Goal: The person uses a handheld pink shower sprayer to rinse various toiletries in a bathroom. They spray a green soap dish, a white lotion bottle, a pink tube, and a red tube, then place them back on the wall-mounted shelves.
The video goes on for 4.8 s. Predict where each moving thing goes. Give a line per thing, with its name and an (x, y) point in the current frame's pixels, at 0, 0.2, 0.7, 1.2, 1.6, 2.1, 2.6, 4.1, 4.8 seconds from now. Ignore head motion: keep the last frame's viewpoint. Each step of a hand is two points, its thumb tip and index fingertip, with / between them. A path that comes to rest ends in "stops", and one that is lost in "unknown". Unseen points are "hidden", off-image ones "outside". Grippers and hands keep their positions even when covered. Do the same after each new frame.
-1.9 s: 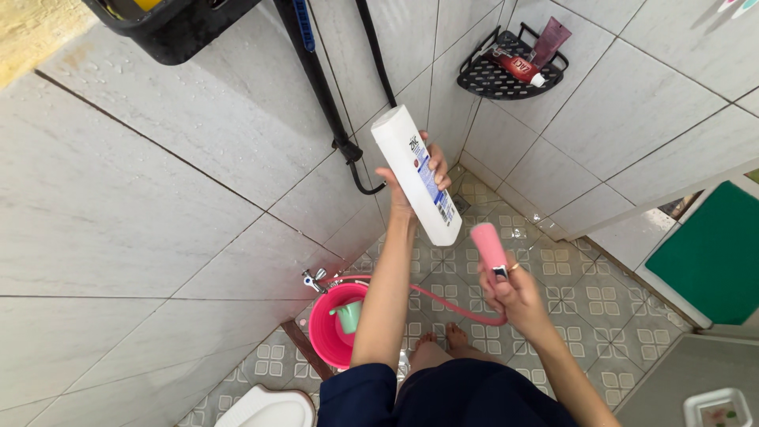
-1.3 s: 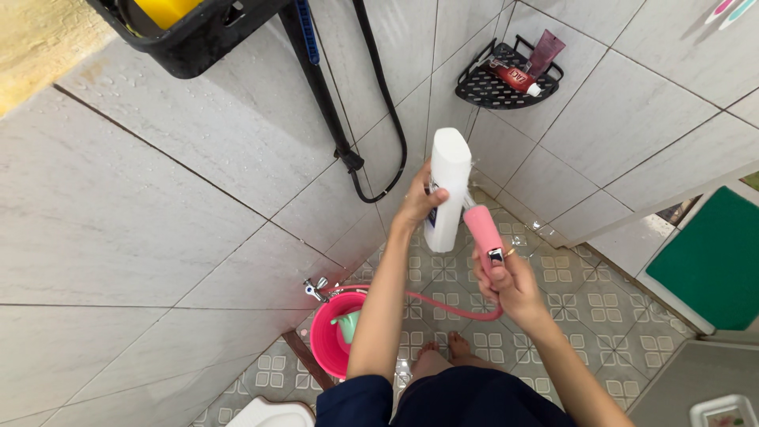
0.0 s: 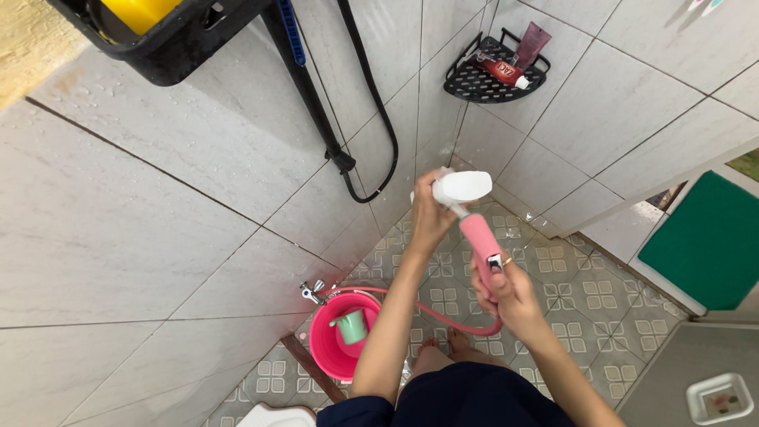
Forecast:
pink handheld sprayer: (484, 246) (502, 236) (498, 234) (502, 237) (494, 230) (465, 230) (482, 238) (479, 237) (492, 216)
white Zinc bottle: (458, 190) (455, 191) (446, 191) (438, 201) (445, 203) (441, 192) (440, 198) (444, 200) (455, 194)
left hand: (474, 204)/(440, 173) (470, 202)/(436, 174) (465, 202)/(423, 175) (442, 191)/(408, 161) (453, 195)/(420, 162) (448, 198)/(438, 147) (445, 186)/(436, 141) (464, 205)/(438, 176) (471, 200)/(443, 172)
right hand: (501, 278)/(473, 267) (517, 262)/(487, 255) (511, 258)/(483, 251) (509, 257)/(489, 252) (502, 249)/(485, 240) (476, 242)/(460, 248) (492, 255)/(471, 254) (488, 252)/(469, 254) (506, 232)/(483, 239)

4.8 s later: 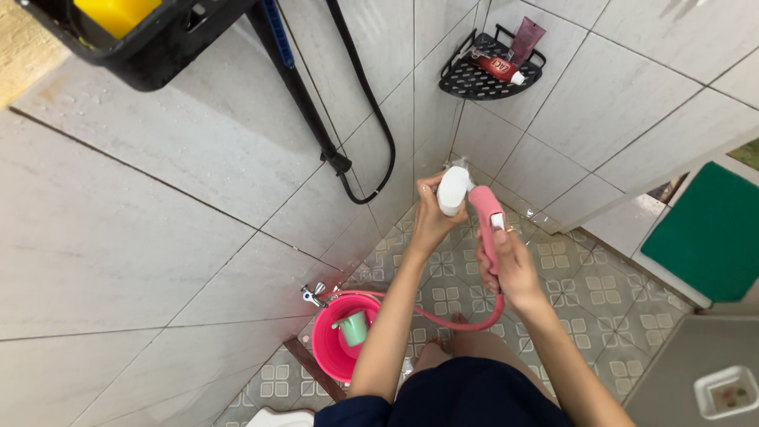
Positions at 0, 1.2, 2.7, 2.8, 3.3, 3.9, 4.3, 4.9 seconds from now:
pink handheld sprayer: (489, 216) (530, 150) (515, 82) (517, 74) (512, 73) (511, 91) (528, 82) (516, 79)
white Zinc bottle: (452, 195) (487, 67) (482, 52) (479, 56) (480, 57) (479, 69) (484, 51) (489, 47)
left hand: (468, 200)/(440, 172) (486, 83)/(449, 73) (497, 70)/(459, 58) (492, 79)/(457, 64) (490, 81)/(463, 68) (483, 96)/(457, 81) (486, 77)/(461, 59) (462, 58)/(465, 69)
right hand: (502, 232)/(480, 239) (557, 156)/(513, 167) (527, 89)/(503, 103) (531, 84)/(505, 96) (526, 83)/(500, 96) (523, 99)/(502, 112) (542, 91)/(514, 102) (533, 87)/(504, 101)

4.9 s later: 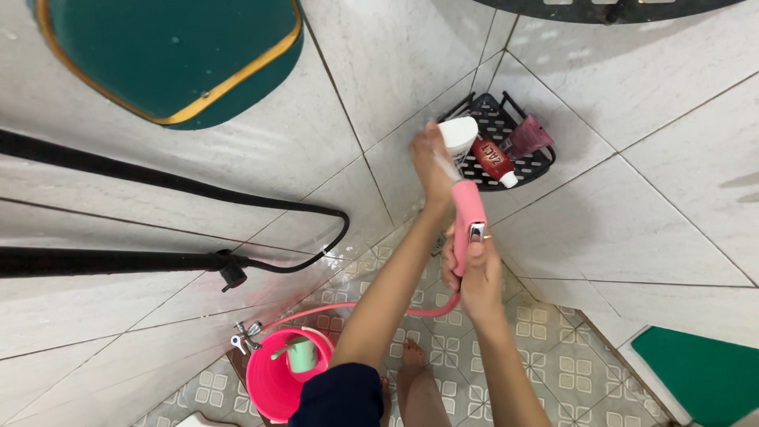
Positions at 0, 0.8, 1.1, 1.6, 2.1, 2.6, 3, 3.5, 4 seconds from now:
pink handheld sprayer: (468, 215) (500, 237) (523, 226) (530, 213) (543, 231) (454, 328) (401, 383) (371, 409) (382, 410)
pink Pond's tube: (527, 138) (527, 138) (527, 138) (527, 138) (507, 151) (434, 231) (361, 272) (327, 285) (318, 291)
left hand: (430, 128)/(439, 136) (483, 162)/(493, 159) (499, 165)/(501, 170) (537, 158)/(499, 119) (513, 159)/(517, 155) (445, 232)/(446, 214) (377, 265)/(370, 247) (330, 278)/(343, 260) (327, 285)/(338, 273)
right hand: (482, 244)/(451, 233) (512, 257)/(482, 255) (539, 245)/(502, 241) (545, 228)/(509, 226) (564, 264)/(515, 240) (474, 374)/(439, 337) outside/(392, 390) outside/(365, 416) outside/(376, 417)

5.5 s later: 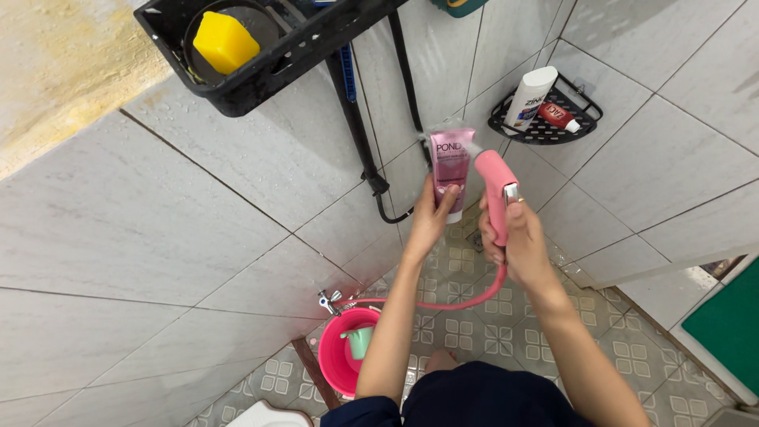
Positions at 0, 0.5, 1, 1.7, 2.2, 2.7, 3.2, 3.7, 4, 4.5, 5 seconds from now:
pink handheld sprayer: (498, 185) (471, 230) (481, 197) (500, 52) (480, 96) (473, 181) (505, 159) (495, 169) (496, 173) (510, 177) (554, 226)
pink Pond's tube: (451, 171) (422, 173) (431, 175) (428, 142) (407, 126) (426, 101) (483, 34) outside outside outside hidden
left hand: (455, 185)/(450, 176) (408, 172)/(442, 179) (419, 170)/(445, 196) (434, 173)/(416, 149) (421, 152)/(401, 145) (445, 128)/(425, 118) (493, 82)/(454, 45) outside outside outside (508, 151)/(515, 146)
right hand: (520, 205)/(485, 209) (487, 246)/(462, 252) (504, 219)/(468, 216) (544, 77)/(476, 92) (515, 109)/(463, 127) (500, 191)/(466, 203) (543, 186)/(482, 180) (528, 188)/(474, 188) (526, 193)/(476, 192) (540, 199)/(489, 193) (582, 253)/(533, 240)

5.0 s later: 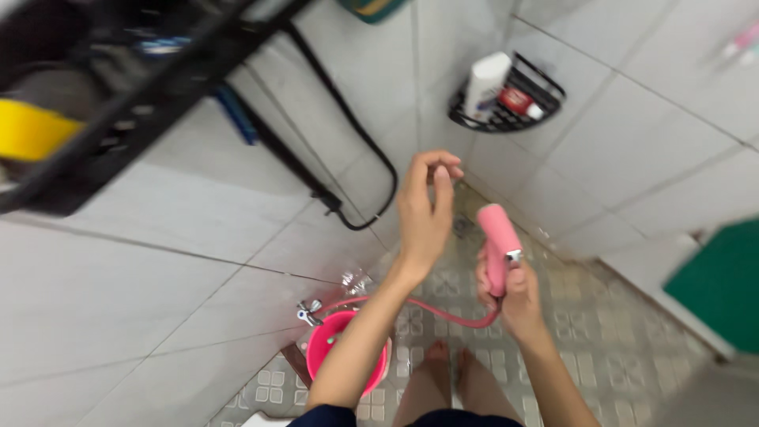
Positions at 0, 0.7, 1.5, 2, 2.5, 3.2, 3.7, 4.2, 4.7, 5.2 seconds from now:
pink handheld sprayer: (499, 242) (523, 279) (508, 271) (529, 273) (527, 273) (570, 214) (559, 201) (560, 207) stops
red Zact toothpaste tube: (517, 102) (517, 102) (517, 102) (517, 102) (517, 102) (517, 102) (517, 102) (509, 111) (528, 85) (586, 60)
left hand: (440, 170)/(448, 163) (486, 240)/(495, 241) (487, 264)/(492, 263) (492, 289)/(491, 287) (497, 287)/(498, 287) (532, 148)/(551, 128) (510, 116)/(516, 109) (504, 123)/(511, 116) (510, 98)/(520, 86) (555, 93)/(543, 76)
right hand: (524, 274)/(482, 254) (541, 296)/(510, 293) (513, 277)/(500, 282) (533, 272)/(513, 275) (532, 276)/(511, 283) (585, 223)/(554, 217) (571, 208)/(541, 207) (571, 214)/(542, 213) (570, 217)/(541, 218) (578, 220)/(544, 217)

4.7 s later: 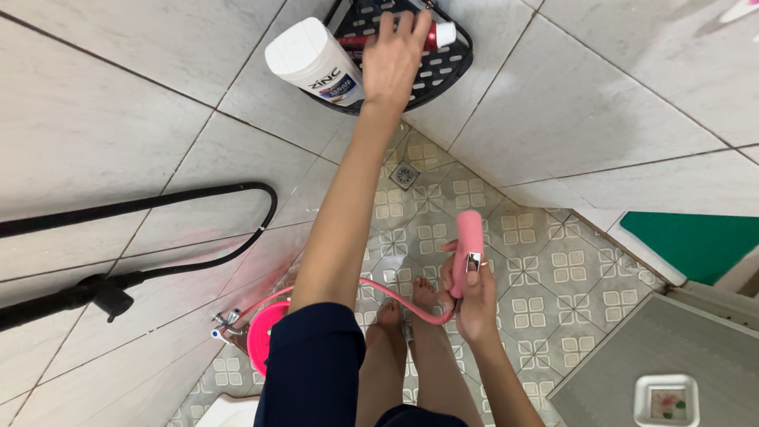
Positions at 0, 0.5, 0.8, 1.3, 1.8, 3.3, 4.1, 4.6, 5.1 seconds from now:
pink handheld sprayer: (468, 247) (460, 259) (414, 295) (293, 399) outside outside outside outside outside
red Zact toothpaste tube: (397, 40) (267, 128) outside hidden hidden outside outside outside outside
left hand: (407, 41)/(418, 19) (424, 72)/(390, 45) (351, 160)/(357, 133) (185, 300)/(198, 261) (93, 391)/(145, 346) (166, 323)/(148, 282) (169, 321)/(206, 293) (167, 325)/(212, 333) (183, 326)/(203, 349)
right hand: (475, 268)/(448, 249) (472, 296)/(442, 263) (427, 353)/(405, 299) outside/(304, 387) outside outside outside outside outside

